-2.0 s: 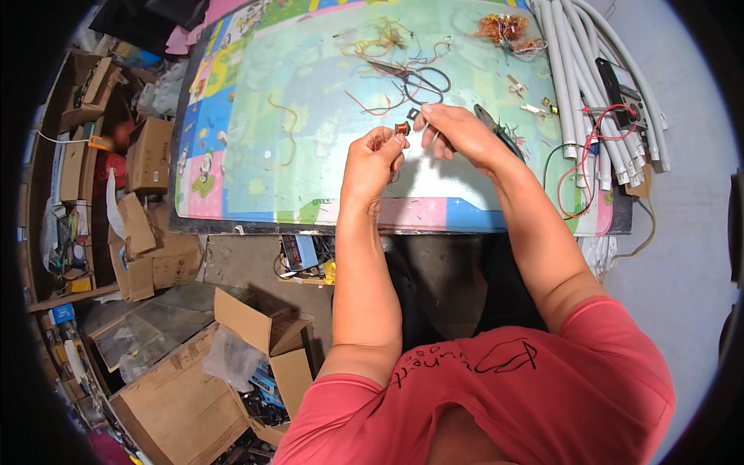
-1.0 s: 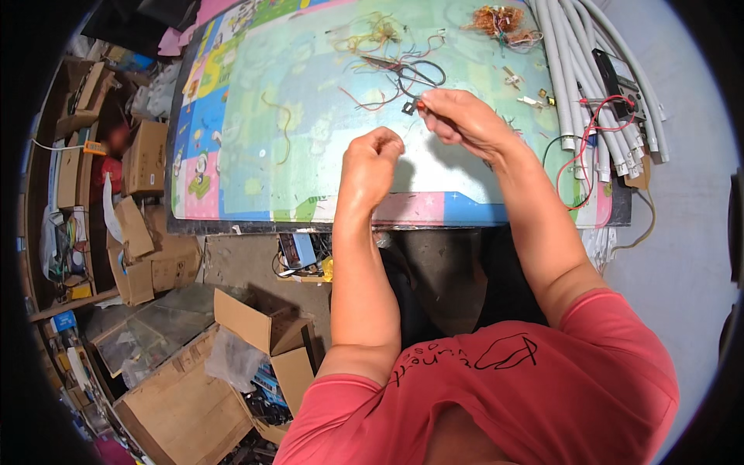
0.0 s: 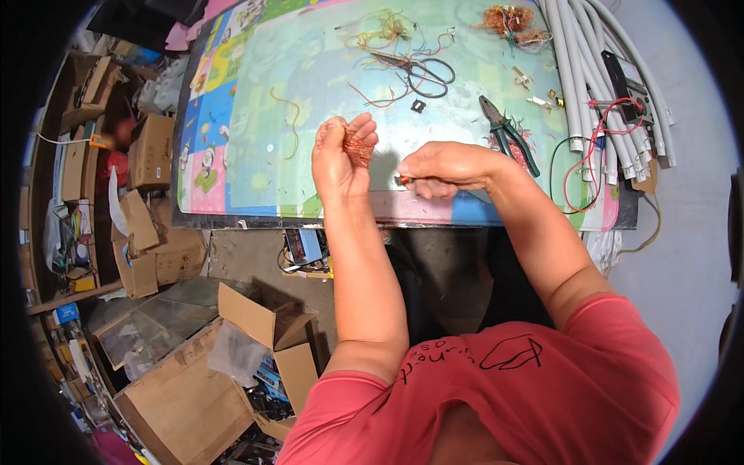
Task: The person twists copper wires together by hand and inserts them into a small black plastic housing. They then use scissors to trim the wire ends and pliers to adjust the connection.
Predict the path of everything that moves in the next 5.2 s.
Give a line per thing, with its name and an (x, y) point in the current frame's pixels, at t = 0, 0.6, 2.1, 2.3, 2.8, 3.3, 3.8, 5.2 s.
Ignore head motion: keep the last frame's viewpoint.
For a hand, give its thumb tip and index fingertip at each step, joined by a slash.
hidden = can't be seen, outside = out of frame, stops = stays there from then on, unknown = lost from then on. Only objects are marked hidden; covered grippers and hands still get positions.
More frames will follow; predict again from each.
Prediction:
small black coil bobbin: (402, 179) (408, 113) (407, 114) (407, 117) (422, 124) (438, 139) (413, 155) (406, 157)
copper wire bundle: (356, 146) (388, 149) (385, 140) (386, 140) (372, 137) (352, 139) (335, 138) (350, 150)
left hand: (338, 116)/(344, 119) (377, 117)/(384, 124) (408, 127)/(407, 130) (405, 127)/(402, 132) (395, 129)/(396, 135) (373, 123)/(376, 128) (350, 111)/(356, 116) (338, 112)/(344, 123)
right hand: (399, 168)/(406, 190) (414, 110)/(414, 116) (417, 113)/(417, 128) (417, 110)/(419, 130) (426, 111)/(427, 141) (434, 122)/(441, 154) (411, 146)/(427, 169) (402, 149)/(413, 164)

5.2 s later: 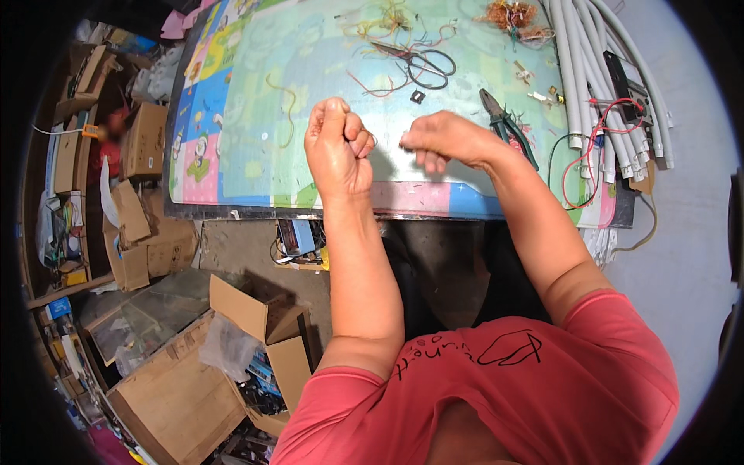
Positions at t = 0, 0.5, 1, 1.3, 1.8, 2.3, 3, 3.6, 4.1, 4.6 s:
small black coil bobbin: (407, 146) (419, 121) (415, 116) (409, 119) (404, 112) (410, 109) (408, 141) (414, 114) (418, 112) (420, 120)
copper wire bundle: (350, 137) (377, 128) (379, 130) (374, 130) (375, 130) (377, 131) (352, 121) hidden hidden (366, 133)
left hand: (338, 98)/(345, 108) (413, 132)/(398, 119) (409, 136)/(402, 126) (404, 126)/(402, 130) (406, 121)/(404, 131) (408, 121)/(407, 127) (371, 101)/(375, 105) (371, 97)/(381, 102) (377, 103)/(381, 113) (352, 97)/(361, 107)
right hand: (403, 138)/(413, 154) (423, 105)/(423, 132) (416, 98)/(416, 122) (416, 101)/(414, 124) (414, 104)/(412, 113) (421, 95)/(413, 109) (407, 123)/(418, 152) (414, 106)/(412, 132) (417, 102)/(420, 127) (421, 116)/(427, 129)

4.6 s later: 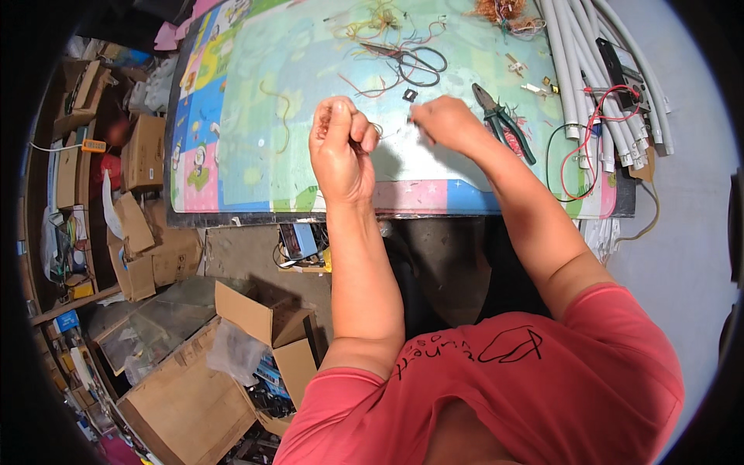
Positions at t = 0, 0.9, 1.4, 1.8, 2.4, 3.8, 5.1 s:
small black coil bobbin: (413, 119) (412, 162) (417, 123) (421, 110) (402, 135) (421, 90) (418, 110)
copper wire bundle: (357, 136) (322, 142) (361, 139) (392, 138) (353, 121) hidden (371, 126)
left hand: (341, 100)/(350, 111) (285, 122)/(296, 123) (315, 118)/(317, 130) (414, 138)/(407, 146) (371, 102)/(378, 110) (354, 105)/(357, 121) (393, 118)/(393, 127)
right hand: (413, 115)/(420, 128) (407, 152)/(431, 170) (411, 108)/(433, 130) (417, 95)/(437, 116) (400, 120)/(420, 145) (423, 85)/(426, 104) (415, 94)/(431, 122)

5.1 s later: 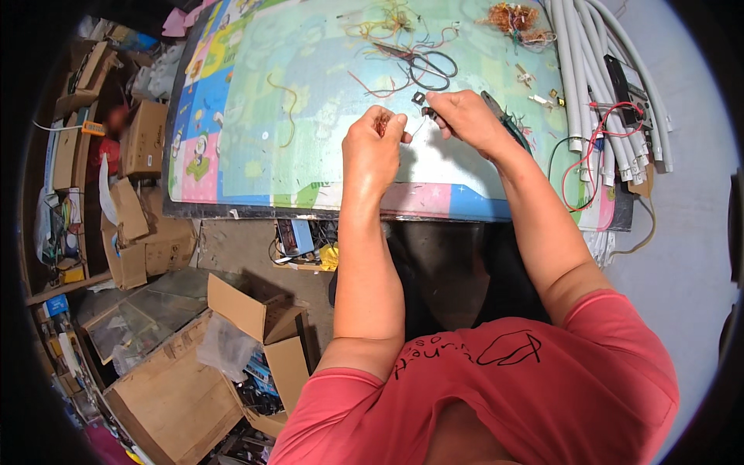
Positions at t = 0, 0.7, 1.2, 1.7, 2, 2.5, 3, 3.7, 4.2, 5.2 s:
small black coil bobbin: (429, 113) (424, 143) (432, 140) (429, 115) (427, 112) hidden hidden hidden hidden hidden
copper wire bundle: (381, 126) (383, 129) (369, 127) (351, 127) (349, 127) (353, 127) (371, 141) (404, 119) stops
left hand: (404, 119)/(403, 128) (403, 125)/(397, 132) (389, 122)/(387, 127) (374, 114)/(375, 120) (367, 119)/(364, 124) (366, 120)/(366, 123) (358, 103)/(365, 109) (368, 91)/(407, 97) (373, 90)/(362, 86) (335, 96)/(374, 88)
right hand: (427, 97)/(441, 126) (418, 125)/(441, 147) (422, 120)/(446, 147) (433, 102)/(436, 130) (433, 103)/(429, 122) (429, 154)/(434, 160) (403, 144)/(410, 157) (396, 140)/(403, 102) (406, 125)/(404, 108) (409, 123)/(407, 114)

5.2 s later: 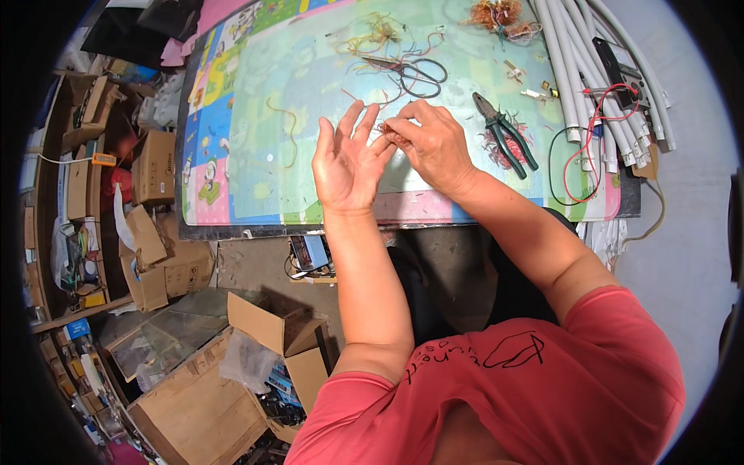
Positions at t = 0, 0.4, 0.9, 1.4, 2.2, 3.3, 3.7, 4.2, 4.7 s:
copper wire bundle: (393, 133) (416, 113) (409, 118) (408, 139) (426, 135) (413, 143) (425, 143) (428, 140) (433, 134)
left hand: (325, 117)/(364, 105) (389, 117)/(367, 107) (413, 129)/(418, 119) (427, 156)/(429, 142) (429, 148)/(415, 147) (406, 140)/(420, 153) (427, 149)/(425, 152) (417, 144)/(423, 158) (433, 155)/(422, 157)
right hand: (400, 135)/(397, 126) (415, 111)/(417, 109) (401, 115)/(401, 105) (402, 128)/(393, 116) (412, 121)/(419, 127) (418, 117)/(400, 122) (415, 128)/(418, 132) (431, 134)/(418, 136) (424, 123)/(427, 127)

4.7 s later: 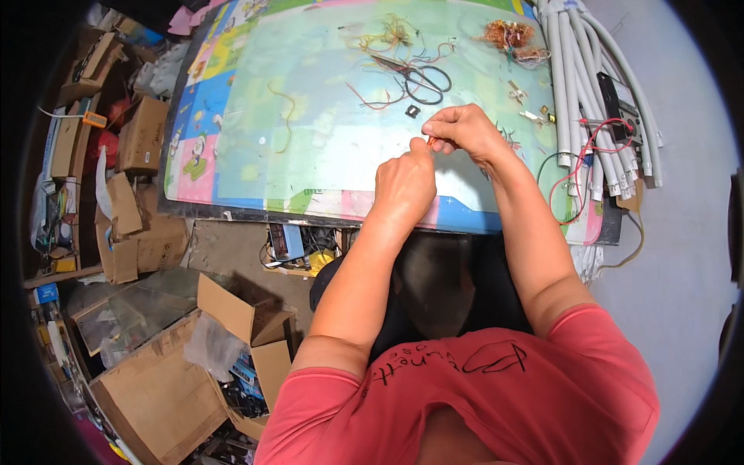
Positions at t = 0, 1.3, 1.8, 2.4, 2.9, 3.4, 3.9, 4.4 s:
copper wire bundle: (430, 141) (373, 148) (403, 143) (418, 134) (416, 134) (454, 61) (459, 65) (459, 65)
left hand: (429, 160)/(417, 160) (374, 147)/(376, 152) (395, 144)/(396, 135) (353, 130)/(333, 117) (350, 124)/(337, 118) (352, 117)/(345, 117) (362, 118)/(355, 118) (397, 117)/(400, 112)
right hand: (426, 128)/(427, 133) (394, 141)/(392, 143) (419, 130)/(415, 133) (450, 143)/(445, 135) (431, 142)/(436, 135) (450, 82)/(457, 83) (418, 114)/(420, 113) (415, 125)/(413, 127)

